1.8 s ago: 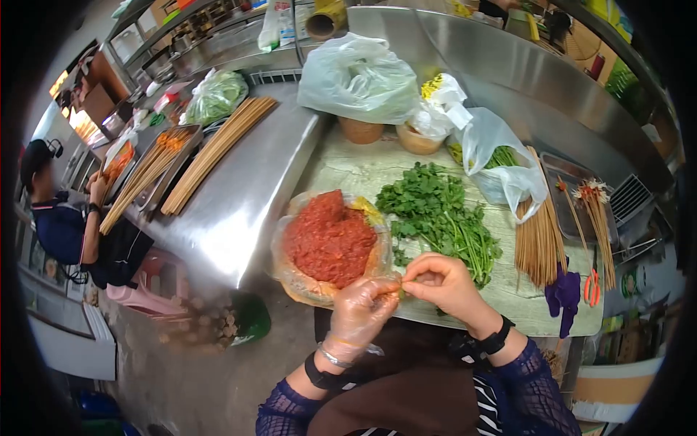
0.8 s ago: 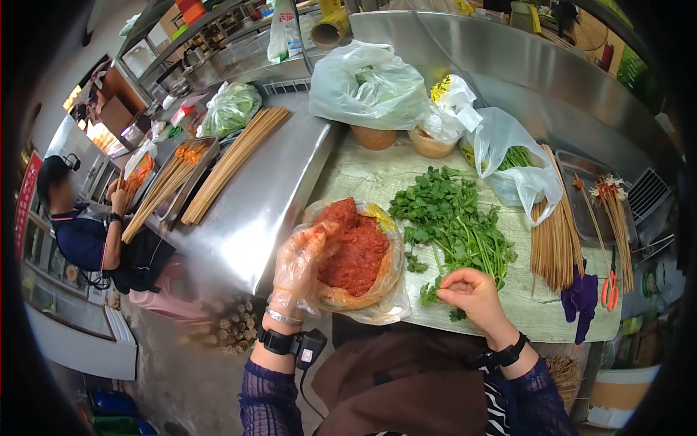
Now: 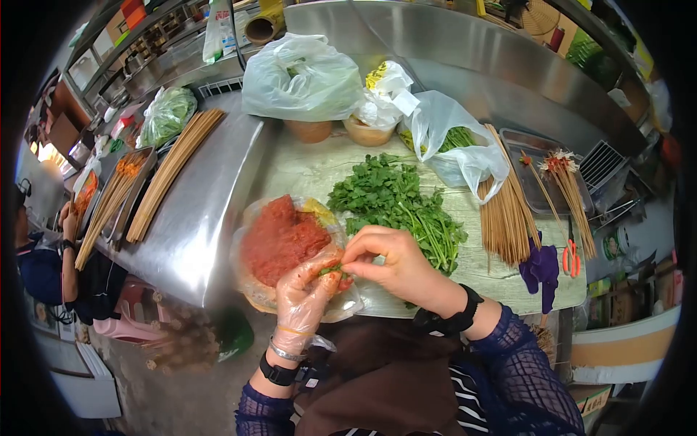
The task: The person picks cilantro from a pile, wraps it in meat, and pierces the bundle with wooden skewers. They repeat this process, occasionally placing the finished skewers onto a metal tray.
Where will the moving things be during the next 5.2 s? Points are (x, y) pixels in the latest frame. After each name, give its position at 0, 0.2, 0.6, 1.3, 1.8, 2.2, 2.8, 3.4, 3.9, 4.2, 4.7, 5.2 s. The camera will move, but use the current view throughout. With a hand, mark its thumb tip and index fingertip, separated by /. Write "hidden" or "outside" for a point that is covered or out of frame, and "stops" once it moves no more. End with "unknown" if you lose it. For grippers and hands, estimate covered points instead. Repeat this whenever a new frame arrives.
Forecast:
folded cilantro sprig: (330, 269) (321, 268) (310, 263) (295, 261) (311, 242) (317, 260) (315, 279) (326, 267) (304, 253) (302, 247) stops
red meat slice: (338, 279) (317, 280) (309, 275) (298, 277) (315, 253) (320, 274) (326, 284) (327, 277) (312, 263) (310, 258) stops
pair of wooden skewers: hidden hidden hidden (527, 174) (433, 229) (426, 299) (422, 238) (441, 224) (438, 245) (438, 319) (424, 335) (420, 342)
left hand: (336, 276)/(336, 259) (324, 273)/(324, 261) (308, 270)/(303, 256) (294, 270)/(288, 255) (304, 254)/(305, 239) (303, 272)/(302, 257) (314, 284)/(313, 269) (311, 281)/(312, 261) (282, 266)/(286, 250) (283, 264)/(290, 245) (285, 266)/(289, 247) (288, 265)/(285, 247)
right hand: (350, 271)/(353, 263) (395, 259)/(394, 249) (520, 187)/(519, 185) (521, 178)/(522, 184) (432, 229)/(423, 228) (376, 292)/(365, 296) (415, 220)/(393, 238) (414, 212)/(396, 232) (429, 228)/(401, 246) (398, 306)/(379, 299) (378, 321)/(370, 310) (356, 310)/(351, 301)

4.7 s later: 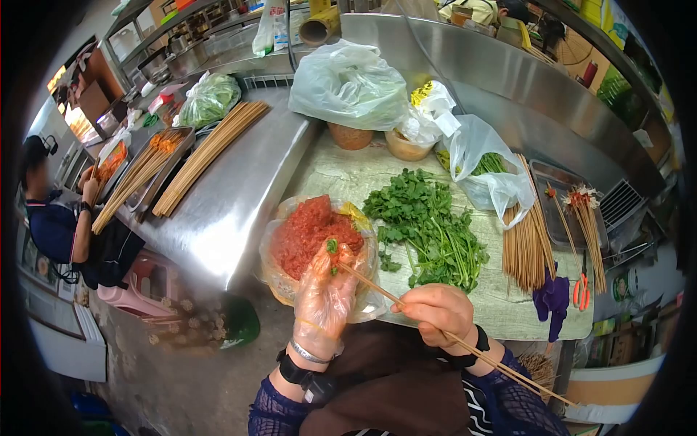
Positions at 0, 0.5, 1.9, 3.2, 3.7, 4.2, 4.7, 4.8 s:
folded cilantro sprig: (332, 246) (336, 245) (546, 189) stops
red meat slice: (339, 257) (339, 254) (552, 190) stops
pair of wooden skewers: (453, 337) (448, 343) (567, 224) (573, 232) stops
folded cilantro sprig: hidden hidden hidden hidden (490, 248) (487, 247) (500, 222) (510, 197)
left hand: (323, 261)/(328, 244) (325, 260)/(324, 244) (308, 249)/(294, 228) (308, 254)/(304, 235) stops
right hand: (409, 322)/(405, 310) (389, 310)/(388, 300) (586, 228)/(580, 225) (495, 239)/(495, 236) (502, 265)/(504, 259) (496, 256)/(504, 254) (523, 217)/(519, 211) (542, 192)/(539, 186)

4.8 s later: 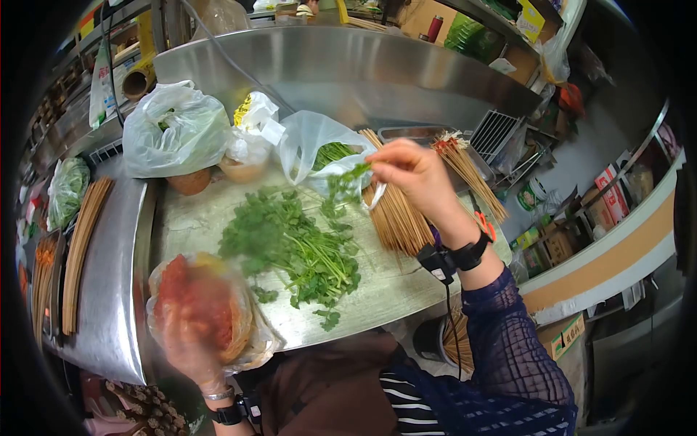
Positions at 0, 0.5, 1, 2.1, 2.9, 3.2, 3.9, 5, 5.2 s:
folded cilantro sprig: (346, 183) (291, 247) (255, 296) (255, 307) (255, 301) (252, 306) (244, 313) (259, 334) (271, 323)
left hand: (184, 322)/(175, 306) (209, 316)/(199, 295) (242, 309)/(242, 299) (236, 318)/(235, 317) (228, 313)/(219, 299) (257, 323)/(243, 301) (239, 320)/(235, 314) (215, 345)/(213, 332) (171, 338)/(163, 329)
right hand: (378, 165)/(372, 160) (299, 227)/(296, 219) (259, 294)/(256, 285) (268, 309)/(243, 296) (266, 297)/(256, 286) (259, 301)/(252, 292) (251, 307)/(241, 300) (271, 332)/(268, 326) (282, 323)/(279, 317)

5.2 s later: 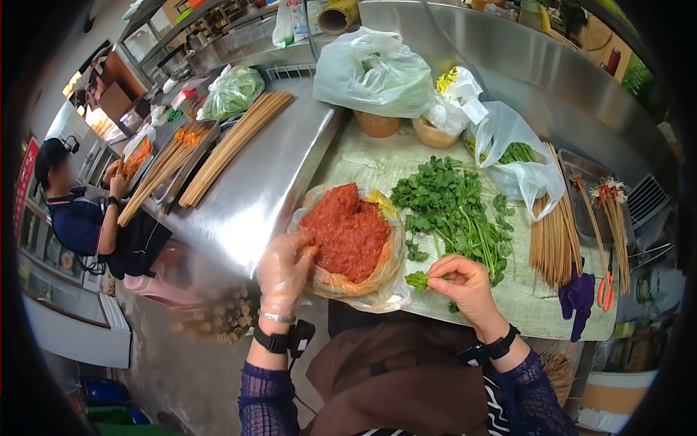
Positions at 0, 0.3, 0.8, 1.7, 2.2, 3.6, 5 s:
folded cilantro sprig: (417, 280) (419, 284) (415, 284) (384, 264) (376, 254) (374, 220) (387, 251)
red meat slice: hidden (308, 229) (311, 227) (376, 249) (372, 270) (376, 235) (383, 263)
pair of wooden skewers: hidden hidden hidden hidden hidden (475, 226) (501, 228)
left hand: (310, 250)/(307, 240) (313, 237)/(310, 236) (313, 229)/(311, 224) (376, 259)/(382, 247) (367, 262)/(365, 251) (354, 238)/(347, 219) (375, 261)/(377, 246)
right hand: (431, 284)/(433, 278) (434, 286)/(435, 280) (431, 285)/(432, 279) (404, 269)/(405, 262) (439, 258)/(440, 242) (464, 232)/(461, 228) (464, 222)/(445, 231)

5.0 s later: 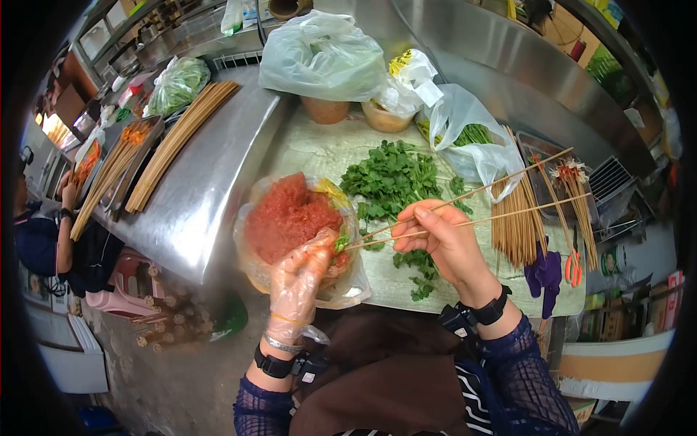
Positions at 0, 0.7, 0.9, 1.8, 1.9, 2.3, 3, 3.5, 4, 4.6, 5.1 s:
folded cilantro sprig: (341, 242) (317, 226) (316, 224) (318, 216) (313, 215) (302, 212) (463, 174) (534, 161) stops
red meat slice: (338, 255) (320, 239) (319, 237) (320, 229) (316, 228) (305, 226) (472, 182) (541, 165) stops
pair of wooden skewers: (463, 211) (460, 259) (452, 263) (428, 340) (427, 340) (421, 344) (566, 265) (559, 206) stops
long-stemmed cilantro sprig: hidden hidden hidden hidden hidden hidden hidden hidden hidden (461, 194) (473, 184)
left hand: (328, 256)/(329, 239) (299, 247)/(302, 230) (300, 247)/(300, 228) (303, 241)/(300, 227) (302, 240)/(299, 226) (289, 236)/(289, 222) (258, 233)/(244, 208) (274, 239)/(255, 215) (275, 238)/(262, 218) (276, 239)/(265, 220) (275, 239)/(273, 223)
right hand: (423, 207)/(402, 218) (422, 248)/(398, 243) (414, 254)/(391, 248) (364, 285)/(352, 275) (357, 284)/(346, 273) (346, 282)/(336, 268) (546, 243)/(538, 229) (571, 203)/(564, 199) (439, 209)/(442, 202) (462, 192)/(459, 192) (479, 182)/(476, 185)

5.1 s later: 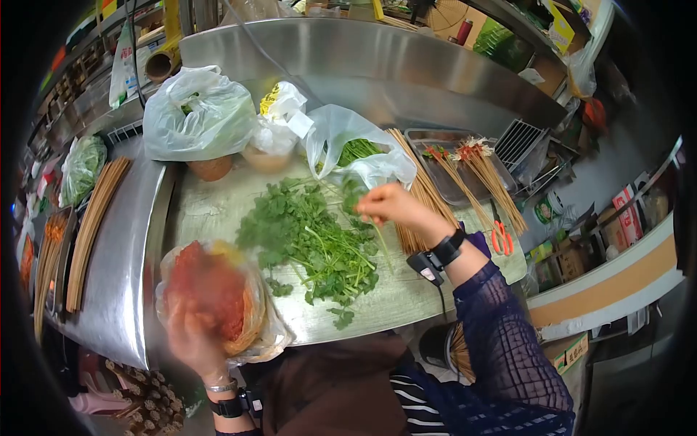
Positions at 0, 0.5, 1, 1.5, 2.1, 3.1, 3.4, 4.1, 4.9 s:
long-stemmed cilantro sprig: (357, 204) (350, 201) (348, 242) (297, 302) (268, 301) (309, 325) stops
left hand: (188, 314)/(182, 299) (188, 313)/(183, 300) (187, 314)/(182, 298) (288, 325)/(283, 304) (251, 311)/(250, 303) (207, 331)/(203, 321) (207, 319)/(204, 309) (210, 314)/(212, 303) (194, 312)/(199, 296)
right hand: (362, 200)/(362, 204) (359, 206)/(355, 208) (349, 240)/(343, 244) (304, 292)/(297, 288) (287, 311)/(267, 274) (323, 324)/(321, 319) stops

